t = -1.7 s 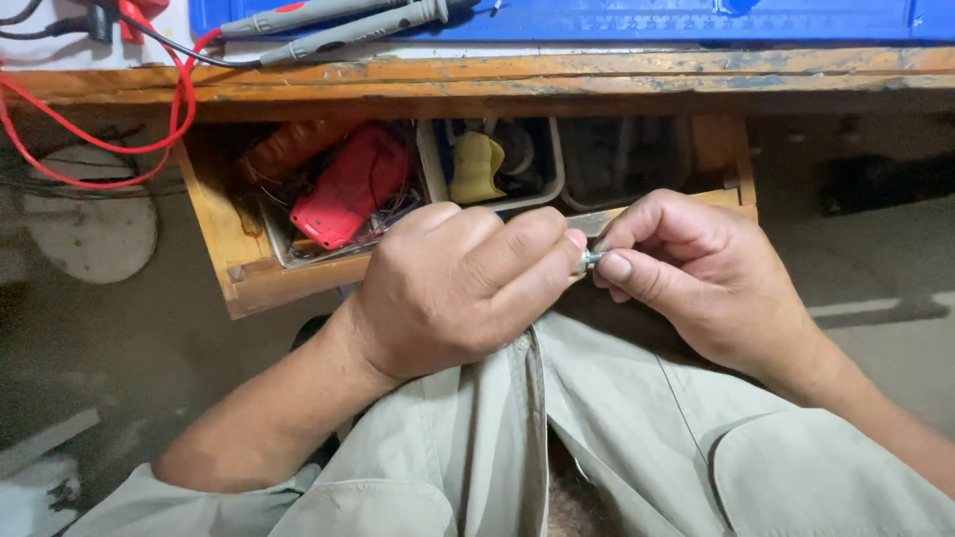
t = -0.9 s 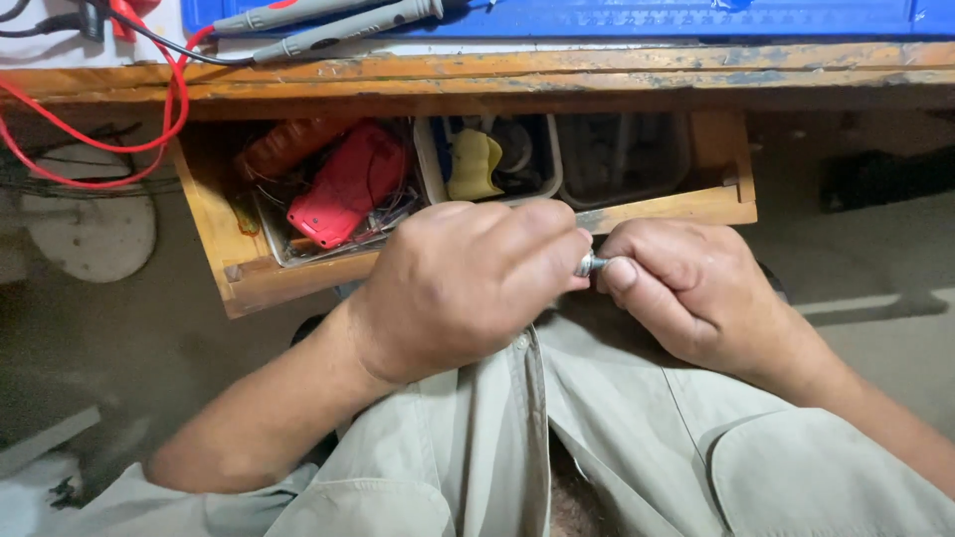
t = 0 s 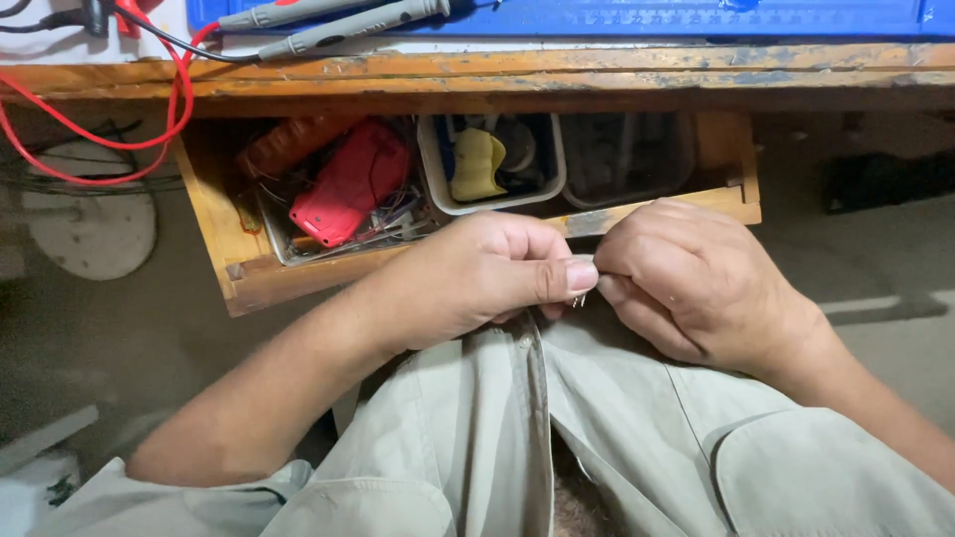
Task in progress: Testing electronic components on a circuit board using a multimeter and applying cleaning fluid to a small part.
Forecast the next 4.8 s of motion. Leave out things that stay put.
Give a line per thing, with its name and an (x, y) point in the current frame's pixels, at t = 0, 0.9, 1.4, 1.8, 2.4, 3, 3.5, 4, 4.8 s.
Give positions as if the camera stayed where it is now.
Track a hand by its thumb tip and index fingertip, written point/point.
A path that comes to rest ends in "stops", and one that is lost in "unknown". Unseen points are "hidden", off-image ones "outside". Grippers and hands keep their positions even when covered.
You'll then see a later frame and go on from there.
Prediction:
small metal potentiometer: (582, 286) (579, 289) (578, 269) (582, 264) (579, 290) (578, 266) (597, 260) (588, 254) (578, 255)
left hand: (593, 275)/(564, 301) (593, 266)/(557, 311) (583, 277)/(563, 248) (602, 279)/(554, 273) (595, 270)/(551, 309) (593, 279)/(544, 280) (574, 248)/(593, 225) (586, 275)/(603, 236) (576, 271)/(582, 255)
right hand: (605, 273)/(609, 275) (595, 273)/(606, 271) (593, 274)/(606, 305) (600, 270)/(617, 292) (593, 274)/(609, 274) (588, 278)/(608, 286) (600, 259)/(621, 309) (599, 266)/(620, 290) (590, 264)/(607, 261)

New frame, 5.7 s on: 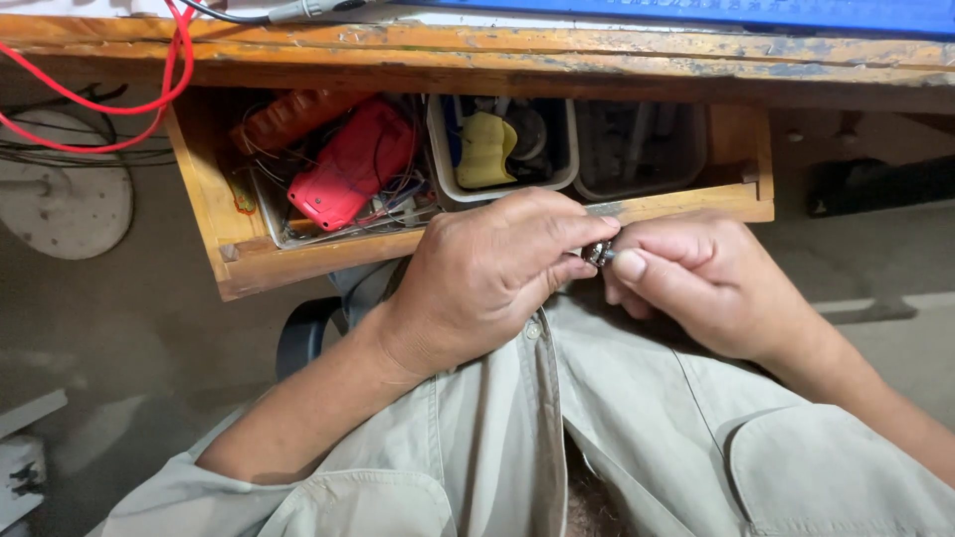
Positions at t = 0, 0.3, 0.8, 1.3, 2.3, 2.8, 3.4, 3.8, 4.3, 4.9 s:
small metal potentiometer: (600, 254) (590, 244) (602, 260) (605, 245) (577, 199) (591, 165) (612, 173) (603, 179) (593, 186) (595, 165)
translucent plastic squeeze bottle: hidden hidden hidden hidden hidden outside (718, 277) (728, 286) (722, 298) (744, 283)
left hand: (591, 261)/(611, 219) (590, 253)/(568, 273) (592, 248)/(611, 224) (602, 261)/(601, 237) (585, 219)/(587, 194) (593, 189)/(591, 164) (617, 204)/(612, 160) (606, 201)/(601, 162) (600, 199)/(589, 165) (588, 190)/(590, 151)
right hand: (619, 258)/(621, 301) (599, 255)/(624, 257) (620, 250)/(621, 299) (624, 253)/(628, 271) unknown

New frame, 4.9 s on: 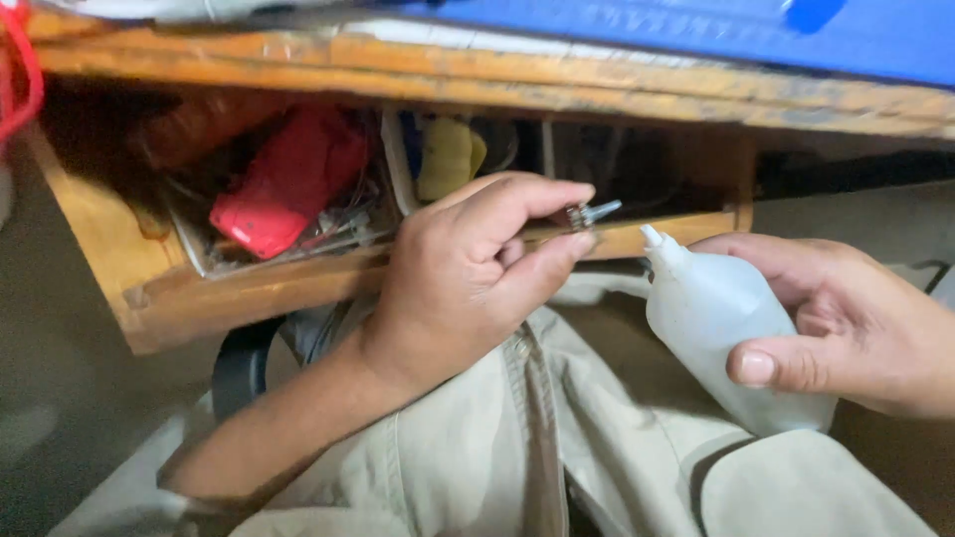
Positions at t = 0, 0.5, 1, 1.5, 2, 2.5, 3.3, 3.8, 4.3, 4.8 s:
small metal potentiometer: (586, 215) (566, 191) (595, 234) (583, 277) (555, 253) (562, 276) (568, 277) (566, 284) (583, 312) (583, 299)
translucent plastic squeeze bottle: (736, 337) outside (848, 31) stops
left hand: (579, 243)/(580, 197) (555, 221)/(581, 192) (588, 256)/(597, 229) (552, 254)/(594, 251) (565, 271)/(534, 300) (560, 303)/(553, 286) (571, 288)/(554, 312) (567, 306)/(559, 284) (557, 286)/(596, 261) (551, 303)/(589, 266)
right hand: (743, 370)/(675, 285) outside (708, 240)/(705, 207) (605, 270)/(612, 325) (574, 266)/(596, 272) (582, 288)/(595, 314) (589, 282)/(618, 295) (586, 291)/(600, 321) (599, 285)/(610, 331) (595, 280)/(606, 332)

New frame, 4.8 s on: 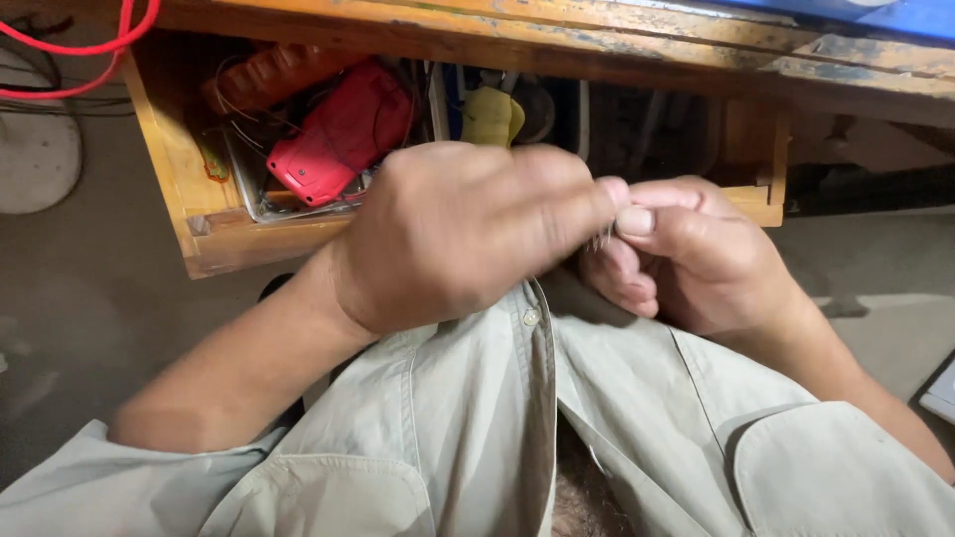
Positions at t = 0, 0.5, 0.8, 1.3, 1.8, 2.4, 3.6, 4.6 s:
small metal potentiometer: (606, 233) (603, 211) (660, 184) (703, 195) (689, 243) (675, 212) (515, 134) (547, 143)
left hand: (575, 227)/(614, 197) (598, 222)/(576, 255) (605, 217)/(634, 236) (600, 261)/(618, 244) (569, 262)/(620, 303) (578, 252)/(603, 278) (556, 141)/(555, 99) (612, 139)/(611, 82)
right hand: (618, 217)/(625, 276) (620, 222)/(667, 248) (638, 196)/(654, 173) (646, 236)/(679, 203) (631, 267)/(650, 236) (627, 238)/(641, 221) (606, 180)/(607, 185) (621, 200)/(601, 192)

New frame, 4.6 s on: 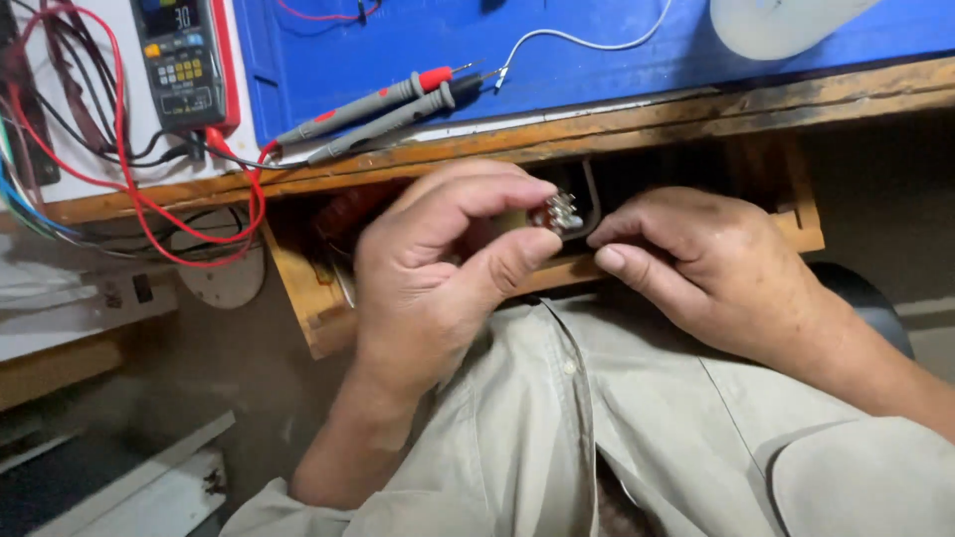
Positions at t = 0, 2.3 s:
small metal potentiometer: (560, 213) (712, 51)
left hand: (545, 240)/(535, 198) (379, 323)/(348, 287)
right hand: (603, 267)/(594, 258) outside

